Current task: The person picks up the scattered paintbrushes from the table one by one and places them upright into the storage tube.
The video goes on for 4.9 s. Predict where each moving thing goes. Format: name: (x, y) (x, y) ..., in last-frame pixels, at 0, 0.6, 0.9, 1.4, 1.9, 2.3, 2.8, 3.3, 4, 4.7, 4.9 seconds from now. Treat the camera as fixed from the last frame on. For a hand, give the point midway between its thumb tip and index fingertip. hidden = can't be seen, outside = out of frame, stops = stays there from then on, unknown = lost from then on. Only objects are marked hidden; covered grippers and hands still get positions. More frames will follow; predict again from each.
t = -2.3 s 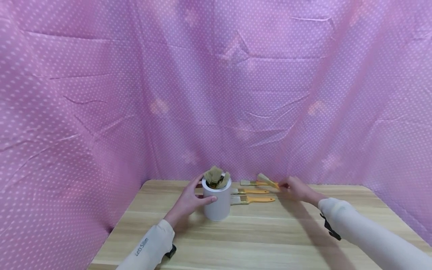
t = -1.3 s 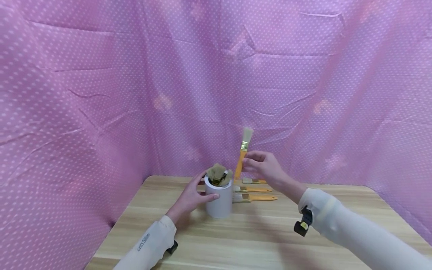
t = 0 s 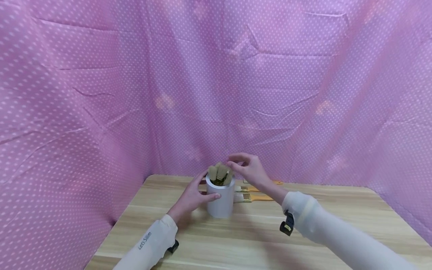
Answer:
narrow orange-handled paintbrush: (262, 181) (262, 181) (262, 181) (262, 181) (263, 184) (265, 185) (265, 184) (259, 174) (243, 161) (232, 156) (229, 156)
right hand: (225, 161) (252, 168) (259, 175) (263, 182) (264, 185) (265, 188) (265, 186) (258, 175) (241, 162) (230, 159) (226, 160)

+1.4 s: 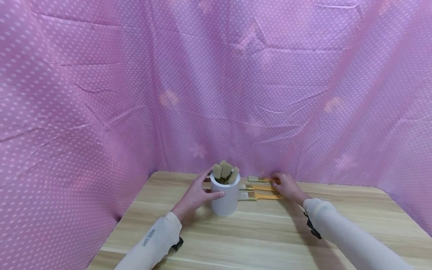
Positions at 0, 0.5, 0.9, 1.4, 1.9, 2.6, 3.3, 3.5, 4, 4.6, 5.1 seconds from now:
narrow orange-handled paintbrush: (267, 180) (269, 183) (270, 184) (270, 183) (265, 173) (248, 159) (237, 154) (234, 154) (230, 160) (239, 154) (235, 154)
right hand: (268, 181) (269, 184) (270, 187) (270, 185) (263, 174) (246, 161) (234, 157) (231, 158) (227, 165) (236, 158) (232, 156)

